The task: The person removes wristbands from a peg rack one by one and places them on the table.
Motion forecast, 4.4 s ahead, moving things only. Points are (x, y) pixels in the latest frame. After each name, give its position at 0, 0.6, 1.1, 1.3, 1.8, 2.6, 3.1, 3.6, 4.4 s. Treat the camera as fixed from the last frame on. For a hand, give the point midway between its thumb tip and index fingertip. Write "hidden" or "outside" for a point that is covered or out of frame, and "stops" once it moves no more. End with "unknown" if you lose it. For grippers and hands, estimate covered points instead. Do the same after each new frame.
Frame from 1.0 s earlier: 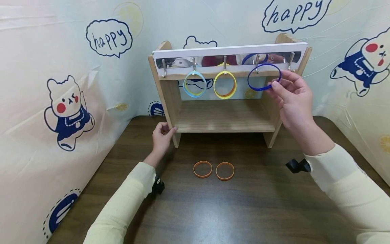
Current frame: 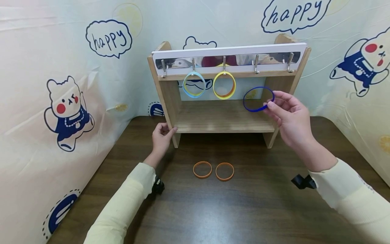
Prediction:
dark blue wristband: (259, 99) (252, 115) (249, 121) (249, 124) (249, 131) (251, 142) (250, 152) (249, 162) (248, 170)
right hand: (265, 97) (258, 113) (255, 119) (255, 121) (253, 129) (254, 141) (254, 150) (253, 159) (251, 167)

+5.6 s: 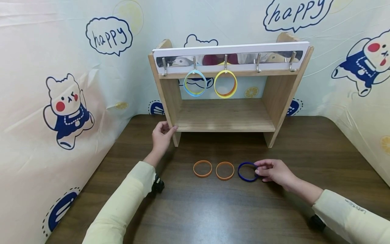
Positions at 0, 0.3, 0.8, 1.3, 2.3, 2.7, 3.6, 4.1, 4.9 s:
right hand: (249, 169) (249, 169) (249, 169) (251, 160) (245, 122) (238, 107) (229, 89) stops

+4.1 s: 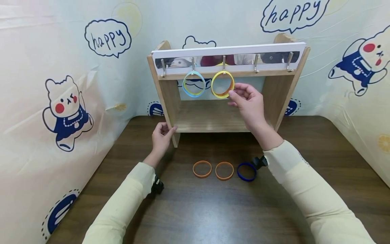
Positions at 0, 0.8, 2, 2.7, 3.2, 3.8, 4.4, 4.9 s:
yellow wristband: (222, 85) (224, 84) (226, 85) (226, 84) (226, 83) (229, 83) (238, 98) (242, 112)
right hand: (225, 88) (227, 88) (231, 87) (232, 84) (233, 81) (236, 81) (244, 94) (249, 108)

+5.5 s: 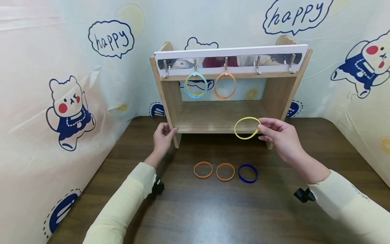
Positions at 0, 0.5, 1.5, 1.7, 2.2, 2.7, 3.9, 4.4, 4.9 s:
yellow wristband: (247, 128) (252, 138) (260, 149) (262, 151) (268, 155) (272, 162) (271, 172) stops
right hand: (253, 124) (256, 134) (265, 146) (268, 147) (273, 152) (276, 160) (275, 171) stops

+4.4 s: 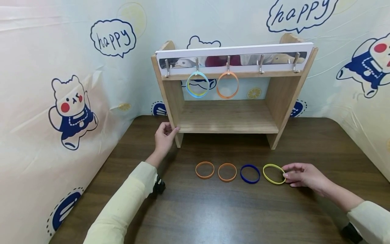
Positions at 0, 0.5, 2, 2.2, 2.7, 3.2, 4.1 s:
right hand: (277, 174) (277, 174) (271, 144) (267, 138) (258, 121) (252, 109) (237, 93)

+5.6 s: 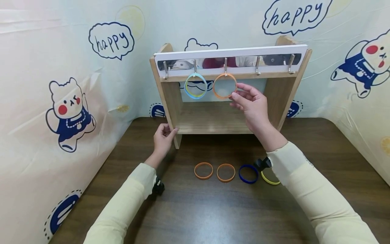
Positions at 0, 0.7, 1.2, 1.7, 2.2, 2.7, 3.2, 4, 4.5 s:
orange wristband: (225, 86) (227, 82) (232, 80) (240, 88) (248, 103) (260, 116) (270, 129) (284, 145) (291, 155)
right hand: (229, 88) (232, 83) (238, 80) (247, 85) (255, 101) (267, 114) (276, 127) (289, 143) (297, 153)

